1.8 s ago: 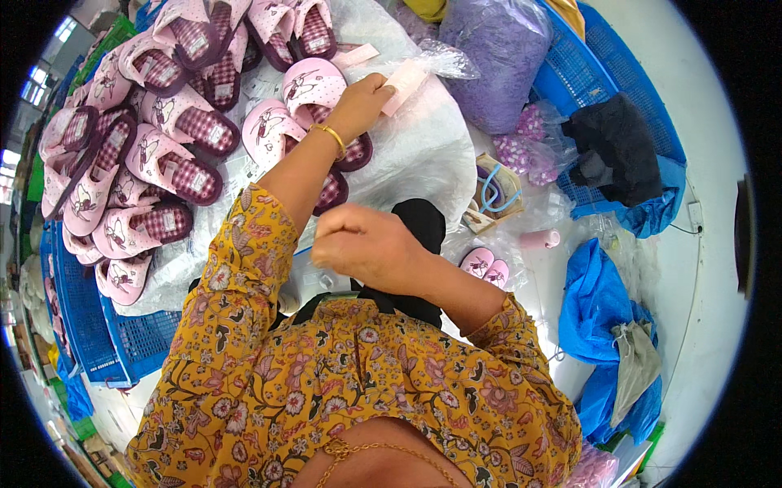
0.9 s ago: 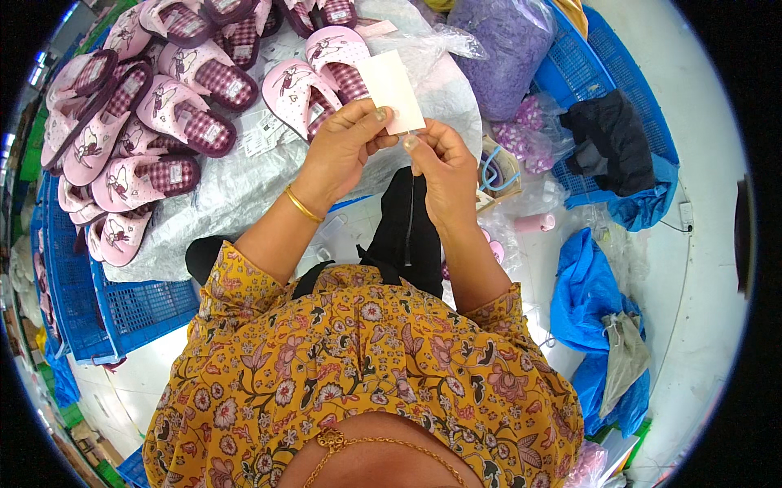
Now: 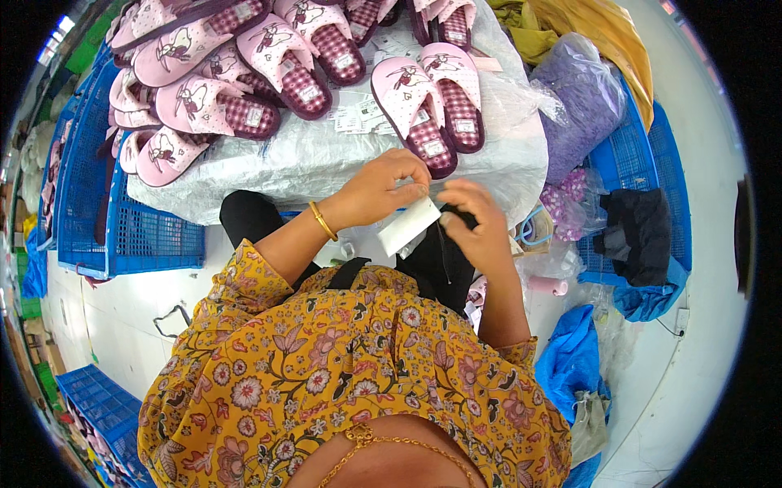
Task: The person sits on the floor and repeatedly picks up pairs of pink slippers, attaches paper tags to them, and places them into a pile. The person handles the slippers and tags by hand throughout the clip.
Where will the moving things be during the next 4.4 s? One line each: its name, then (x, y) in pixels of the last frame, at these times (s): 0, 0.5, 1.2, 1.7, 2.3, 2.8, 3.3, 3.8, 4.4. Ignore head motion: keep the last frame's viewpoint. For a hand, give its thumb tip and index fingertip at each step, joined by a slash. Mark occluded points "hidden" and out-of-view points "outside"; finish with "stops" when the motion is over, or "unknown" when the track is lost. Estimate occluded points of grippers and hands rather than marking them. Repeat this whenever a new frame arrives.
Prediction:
pink paper hang tag with white back: (409, 226) (390, 221) (405, 204) (396, 207) (386, 211) (385, 243) (378, 243) stops
folded white barcode price tag: hidden (350, 120) (350, 120) (354, 113) (337, 138) (348, 169) (332, 180) (331, 208) (334, 193)
thin tag fastener string: (440, 238) (408, 193) (409, 188) (401, 184) (391, 180) hidden hidden hidden hidden
left hand: (420, 195)/(420, 192) (390, 177)/(390, 166) (351, 104)/(358, 88) (342, 136)/(348, 121) (336, 174)/(342, 164) (336, 183)/(335, 174) (344, 195)/(346, 188) (345, 187)/(348, 179) (341, 177)/(344, 177)
right hand: (446, 213)/(447, 197) (411, 200)/(412, 187) (409, 194)/(409, 183) unknown

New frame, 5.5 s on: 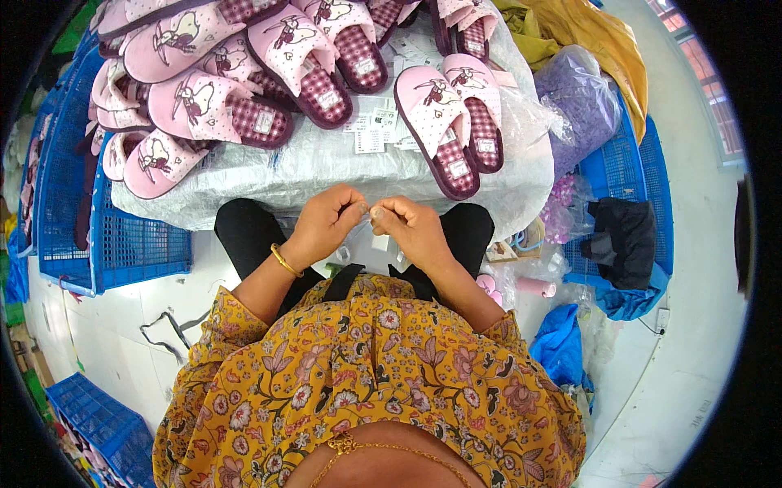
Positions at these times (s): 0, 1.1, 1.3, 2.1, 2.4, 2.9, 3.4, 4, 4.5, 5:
folded white barcode price tag: (368, 224) (380, 220) (373, 208) (381, 227) (378, 228) (377, 232) (375, 229) (376, 233) (377, 209) (374, 206)
small white printed label: hidden hidden hidden (379, 89) (368, 103) (371, 109) (372, 107) (361, 101) (368, 141) (379, 172)
thin tag fastener string: (369, 213) hidden hidden hidden hidden hidden (398, 209) hidden hidden (402, 172)
left hand: (362, 207)/(360, 208) (372, 102)/(371, 93) (367, 111)/(365, 99) (381, 88)/(374, 80) (373, 89)/(357, 73) (369, 118)/(352, 98) (365, 121)/(347, 115) (351, 108)/(336, 109) (359, 154)/(339, 157) (364, 188)/(358, 185)
right hand: (374, 216)/(374, 212) (394, 215)/(396, 211) (395, 216)/(397, 212) (397, 214)/(400, 211) (394, 214)/(396, 212) (392, 216)/(396, 214) (396, 216)/(398, 217) (395, 220)/(398, 217) (403, 191)/(409, 174) (399, 181)/(404, 156)

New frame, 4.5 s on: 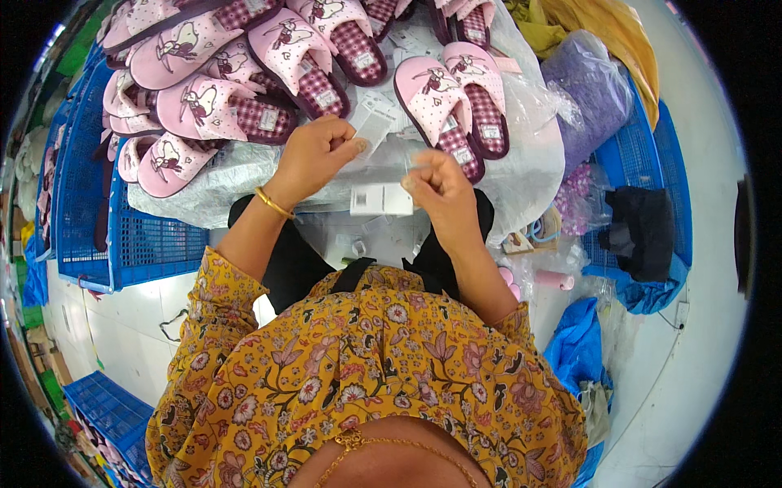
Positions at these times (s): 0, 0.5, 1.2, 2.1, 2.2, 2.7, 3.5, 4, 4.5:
folded white barcode price tag: (381, 199) (378, 195) (375, 206) (373, 211) (375, 210) (375, 224) (394, 202) (395, 205) (392, 199)
small white printed label: (370, 132) (382, 162) (383, 173) (383, 179) (382, 180) (382, 212) (387, 192) stops
small white printed label: hidden hidden hidden hidden hidden hidden (381, 116) (372, 109) (364, 114)
thin tag fastener string: hidden (405, 161) (402, 168) (401, 175) (402, 175) (389, 199) hidden hidden hidden
left hand: (362, 145)/(343, 149) (367, 178)/(362, 176) (365, 185)/(360, 179) (361, 188)/(358, 182) (361, 190)/(359, 182) (383, 193)/(381, 192) (379, 116)/(390, 95) (373, 112)/(380, 93) (381, 85)/(375, 80)
right hand: (407, 179)/(413, 163) (401, 169)/(407, 145) (405, 182)/(406, 158) (405, 186)/(403, 166) (406, 186)/(404, 170) (391, 204)/(393, 195) (407, 201)/(406, 192) (411, 205)/(411, 197) (408, 207)/(409, 201)

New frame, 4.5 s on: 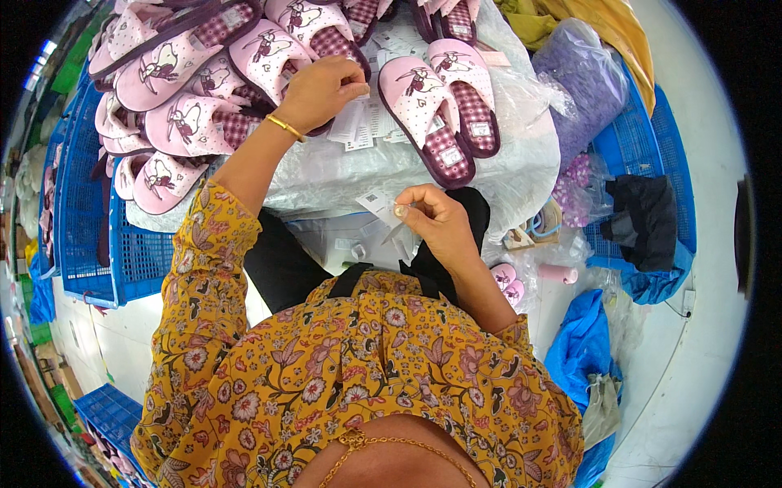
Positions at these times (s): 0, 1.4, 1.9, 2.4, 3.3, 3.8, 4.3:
pink paper hang tag with white back: (393, 233) hidden hidden (491, 189) (483, 201) stops
folded white barcode price tag: (381, 205) (384, 230) (430, 223) (484, 171) (469, 192) stops
small white printed label: (374, 200) (379, 224) hidden hidden hidden hidden hidden
small white printed label: (348, 120) (385, 213) (415, 214) (483, 159) (475, 158) (475, 157) hidden
thin tag fastener string: hidden (399, 200) (433, 200) hidden hidden hidden hidden
left hand: (364, 89)/(357, 85) (389, 198)/(390, 196) (429, 201)/(428, 192) (453, 91)/(448, 89) (440, 94)/(440, 92) stops
right hand: (398, 212)/(399, 205) (392, 211)/(396, 199) (431, 212)/(431, 204) (473, 117)/(475, 109) (460, 119)/(466, 104) (459, 118)/(465, 104) (454, 110)/(461, 101)

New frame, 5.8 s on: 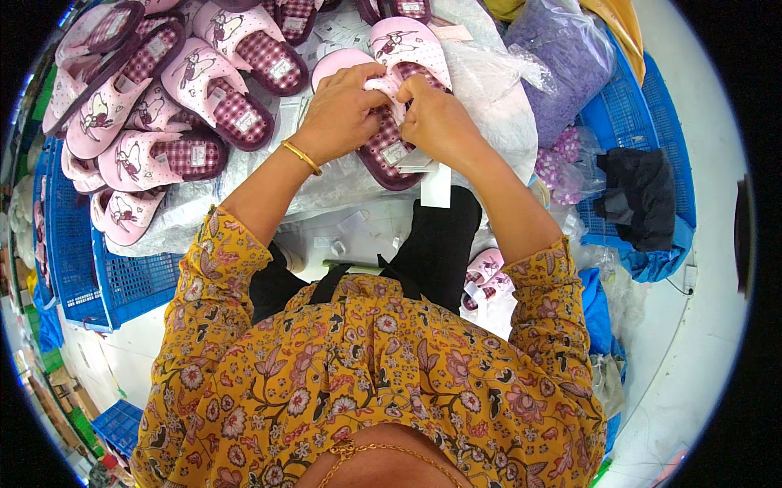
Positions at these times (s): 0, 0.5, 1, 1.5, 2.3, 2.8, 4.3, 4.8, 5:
pink paper hang tag with white back: (435, 185) (438, 186) (431, 189) (423, 183) (425, 141) (424, 157) (431, 160) (437, 172) (434, 175)
folded white barcode price tag: (417, 165) (425, 165) (427, 168) (417, 158) (405, 121) (402, 144) (406, 139) (404, 129) (404, 128)
small white printed label: hidden hidden hidden (411, 159) (398, 123) (393, 143) (391, 128) stops
left hand: (372, 115)/(386, 104) (375, 115)/(389, 102) (383, 109)/(387, 101) (370, 99)/(377, 90) (378, 105)/(378, 100) (401, 102)/(397, 101) (397, 111)/(399, 110) stops
right hand: (410, 118)/(408, 98) (405, 113)/(413, 93) (404, 109)/(411, 89) (457, 153)/(455, 132) (465, 122)/(458, 114) (424, 127)/(425, 107) (419, 130)/(427, 116) (424, 137)/(424, 125) (425, 135)/(427, 126)

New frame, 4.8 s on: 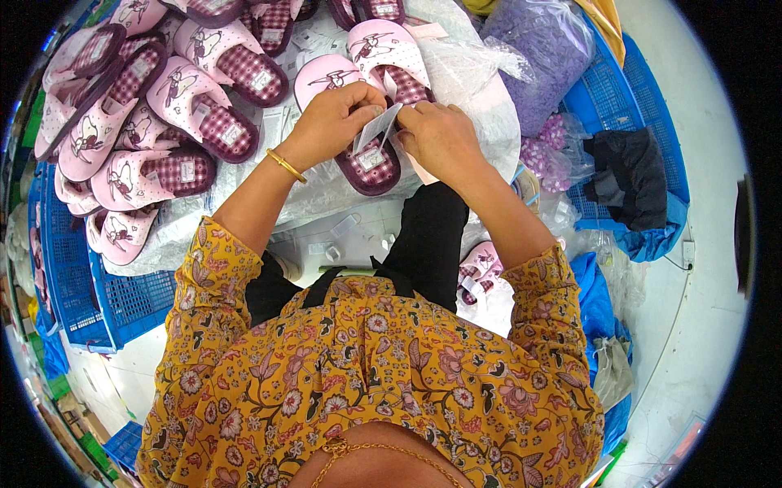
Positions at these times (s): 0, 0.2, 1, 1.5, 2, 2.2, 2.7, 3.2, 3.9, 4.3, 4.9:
pink paper hang tag with white back: (422, 170) (419, 172) (419, 160) (420, 162) (423, 155) (417, 143) (405, 74) (412, 96) (408, 79) stops
folded white barcode price tag: (386, 129) (386, 128) (396, 134) (402, 132) (377, 124) (389, 135) (379, 151) (406, 141) (409, 143) (405, 149) (402, 150)
small white printed label: (374, 128) (373, 127) (374, 122) (379, 121) (369, 127) (382, 143) (385, 140) (387, 137) (388, 141) hidden hidden
thin tag fastener string: hidden hidden hidden hidden hidden hidden (351, 106) (385, 110) (400, 115) (395, 116) (397, 121)
left hand: (376, 111)/(378, 110) (373, 112)/(377, 111) (346, 115)/(353, 113) (348, 118)/(354, 114) (349, 118)/(354, 115) (349, 117)/(354, 114) (340, 96)/(347, 93) (366, 109)/(375, 106) (379, 125)/(384, 114) (389, 120)/(388, 109) (390, 126)/(391, 115)
right hand: (406, 135)/(405, 124) (407, 134)/(408, 124) (409, 125)/(410, 119) (414, 125)/(413, 118) (389, 122)/(383, 98) (410, 111)/(404, 107) (368, 137)/(358, 113) (414, 115)/(411, 86) (420, 116)/(421, 111) (407, 122)/(411, 114) (406, 125)/(409, 118)

